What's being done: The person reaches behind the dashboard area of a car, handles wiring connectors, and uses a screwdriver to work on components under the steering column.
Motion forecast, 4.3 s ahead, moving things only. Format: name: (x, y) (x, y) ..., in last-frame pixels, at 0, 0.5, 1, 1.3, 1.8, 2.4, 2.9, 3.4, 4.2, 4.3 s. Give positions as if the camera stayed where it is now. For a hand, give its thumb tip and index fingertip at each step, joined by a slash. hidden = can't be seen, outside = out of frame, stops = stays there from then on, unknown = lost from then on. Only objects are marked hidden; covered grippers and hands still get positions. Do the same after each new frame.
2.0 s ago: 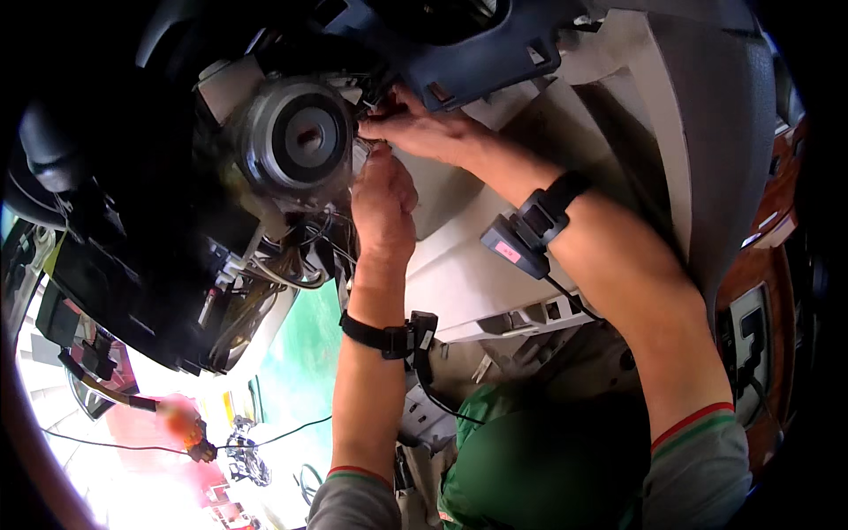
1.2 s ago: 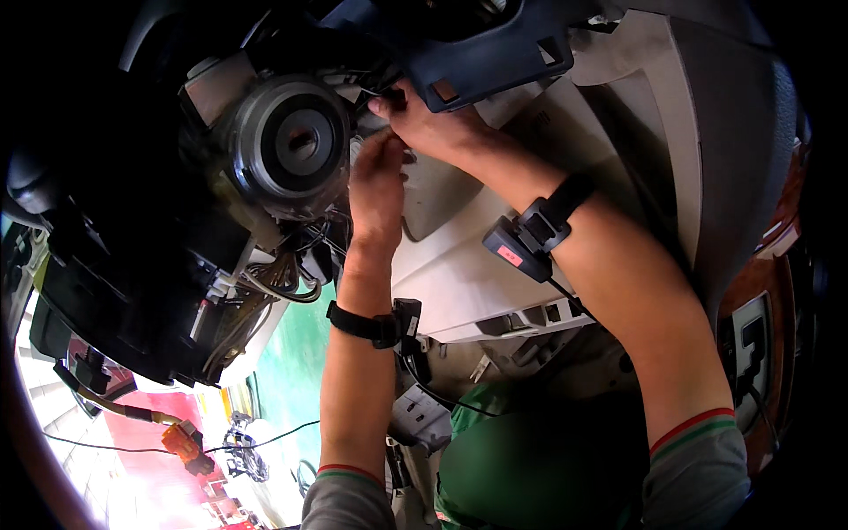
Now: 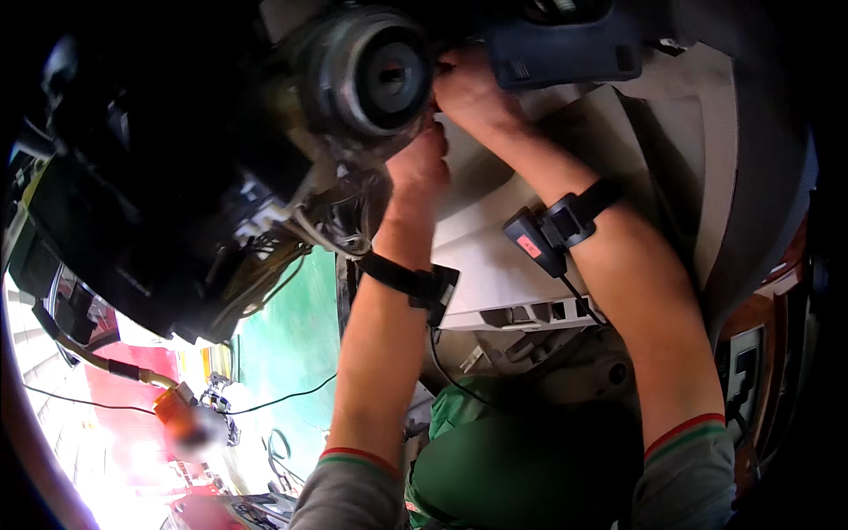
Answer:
large grey dashboard trim panel: (488, 262) (488, 262) (488, 262) (472, 271) (452, 301) (380, 319) (450, 266) (480, 291) stops
red utility knife: hidden hidden hidden hidden hidden (313, 347) (313, 347) (313, 347) (327, 356) (293, 342)
left hand: (430, 92)/(432, 97) (427, 158)/(435, 153) (431, 202)/(439, 186) (366, 213)/(381, 201) (298, 198)/(311, 188) (183, 231)/(186, 225) (188, 231)/(194, 221) (185, 236)/(190, 230) (228, 212)/(245, 196) (240, 207)/(257, 192)
right hand: (426, 70)/(429, 71) (434, 81)/(438, 73) (477, 163)/(505, 146) (472, 245)/(496, 208) (462, 302)/(479, 269) (407, 358)/(392, 337) (468, 246)/(489, 203) (436, 334)/(438, 316) (419, 347)/(437, 321) (432, 322)/(446, 292)

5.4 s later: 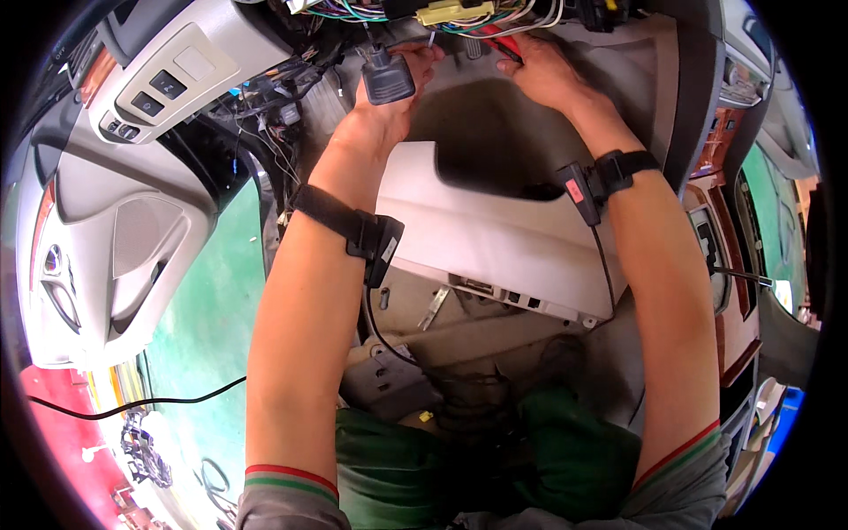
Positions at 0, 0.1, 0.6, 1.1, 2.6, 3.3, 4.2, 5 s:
red utility knife: (501, 42) (502, 43) (503, 37) (492, 36) (487, 34) (498, 34) (498, 76) (379, 331)
white zip tie piece: (432, 38) (433, 37) (432, 37) hidden hidden hidden (379, 140) (229, 348)
left hand: (427, 48)/(438, 56) (427, 47)/(438, 54) (434, 50)/(442, 56) (430, 52)/(437, 54) (412, 49)/(423, 50) (408, 49)/(420, 53) (357, 176)/(363, 179) (220, 384)/(222, 389)
right hand: (504, 60)/(508, 30) (501, 60)/(505, 30) (507, 63)/(500, 32) (507, 62)/(497, 44) (493, 48)/(483, 33) (492, 45)/(481, 28) (513, 92)/(531, 81) (414, 321)/(417, 301)

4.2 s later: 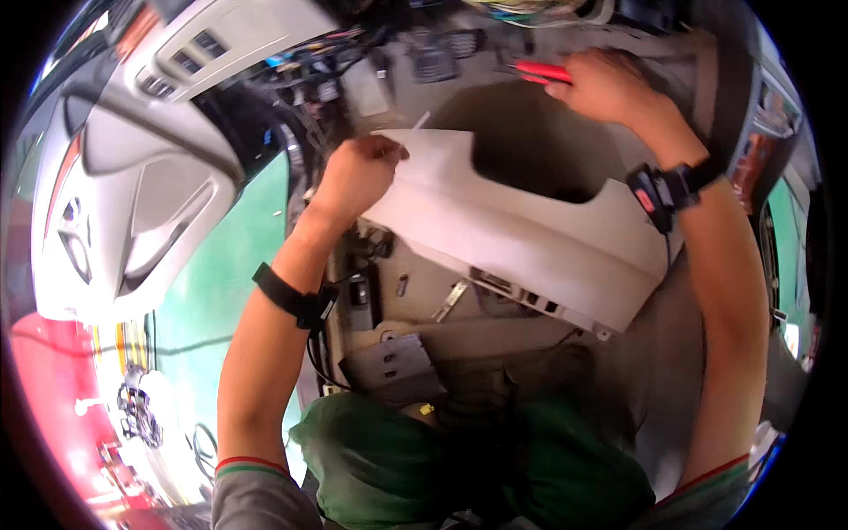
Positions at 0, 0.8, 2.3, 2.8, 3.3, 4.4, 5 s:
large grey dashboard trim panel: (517, 236) (517, 236) (517, 236) (517, 236) (517, 236) (490, 227) (498, 239)
red utility knife: (546, 73) (416, 299) hidden (435, 302) stops
white zip tie piece: (419, 123) (264, 296) stops
left hand: (393, 154)/(399, 158) (223, 348)/(225, 354) (368, 102)/(384, 90) (247, 82)/(265, 65) (215, 98)/(225, 78) (245, 111)/(258, 89) (237, 108)/(258, 87)
right hand: (559, 91)/(577, 84) (431, 310)/(437, 289) (584, 43)/(628, 42) unknown

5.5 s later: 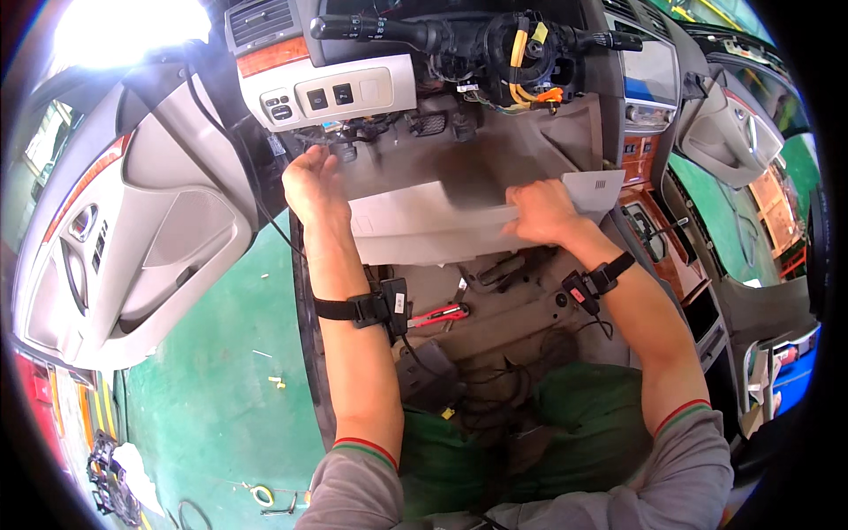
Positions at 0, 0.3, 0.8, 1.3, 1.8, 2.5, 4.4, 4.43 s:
large grey dashboard trim panel: (457, 231) (444, 184) (426, 164) (429, 166) (424, 168) (425, 161) (436, 174) (431, 174)
left hand: (313, 149)/(316, 146) (293, 153)/(297, 146) (264, 183)/(270, 181) (267, 192)/(282, 199) (274, 187)/(298, 200) (288, 178)/(321, 195) (294, 162)/(314, 185) (296, 159)/(315, 183)
right hand: (512, 229)/(519, 207) (508, 199)/(519, 179) (491, 176)/(504, 159) (481, 171)/(490, 156) (481, 167)/(491, 154) (477, 159)/(486, 143) (476, 178)/(484, 164) (481, 178)/(489, 164)

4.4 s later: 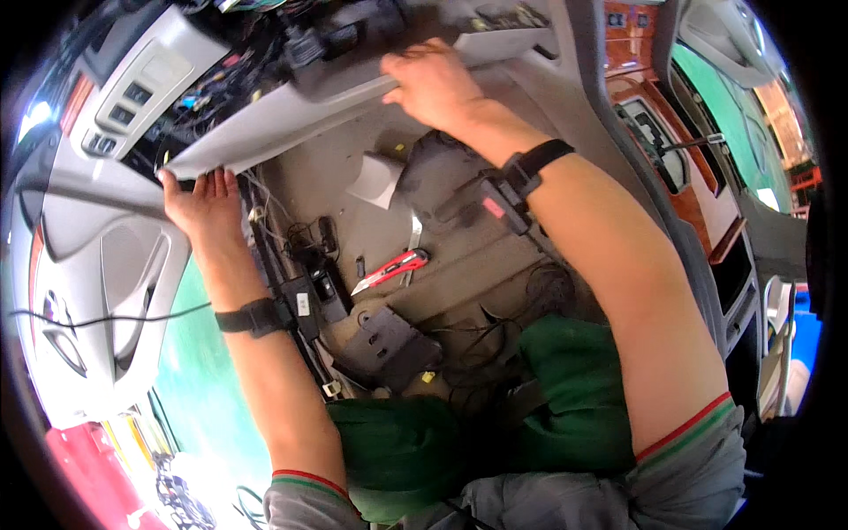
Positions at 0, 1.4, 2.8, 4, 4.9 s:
large grey dashboard trim panel: (326, 111) (365, 163) (332, 169) stops
small grey trim cover: (376, 180) (379, 198) (488, 70) outside outside
left hand: (160, 170)/(207, 171) (244, 195)/(245, 179) (430, 76)/(459, 71) (418, 83)/(422, 74) outside
right hand: (388, 98)/(395, 75) (381, 223)/(399, 216) (524, 82)/(517, 20) outside outside

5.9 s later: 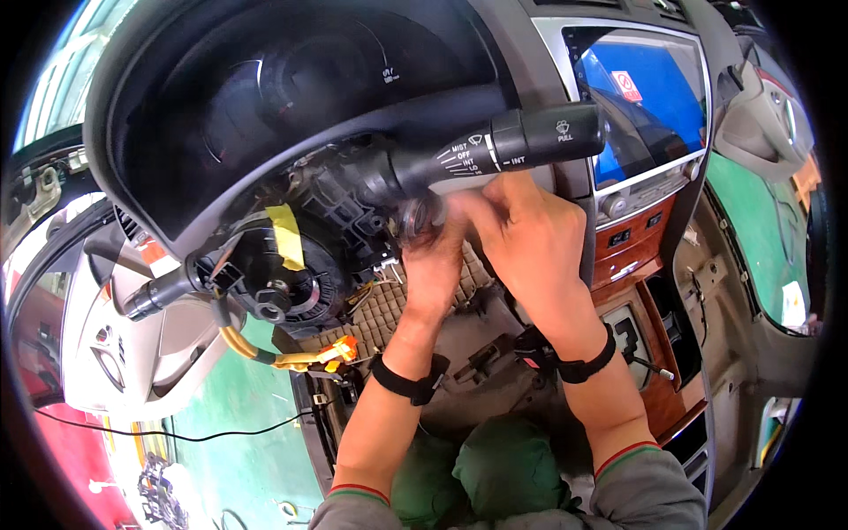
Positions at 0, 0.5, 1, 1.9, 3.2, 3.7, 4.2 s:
small grey trim cover: (464, 187) (472, 181) (481, 177) (494, 170) (489, 159) stops
left hand: (464, 205)/(456, 192) (459, 202)/(449, 188) (456, 212)/(447, 194) (462, 209)/(449, 195) (456, 205)/(449, 184) (453, 215)/(454, 212) (454, 218)/(443, 190)
right hand: (460, 201)/(500, 202) (486, 175)/(514, 207) (460, 185)/(473, 204) (504, 192)/(498, 223) (498, 239)/(498, 260) (470, 227)/(489, 240) (459, 235)/(490, 256)

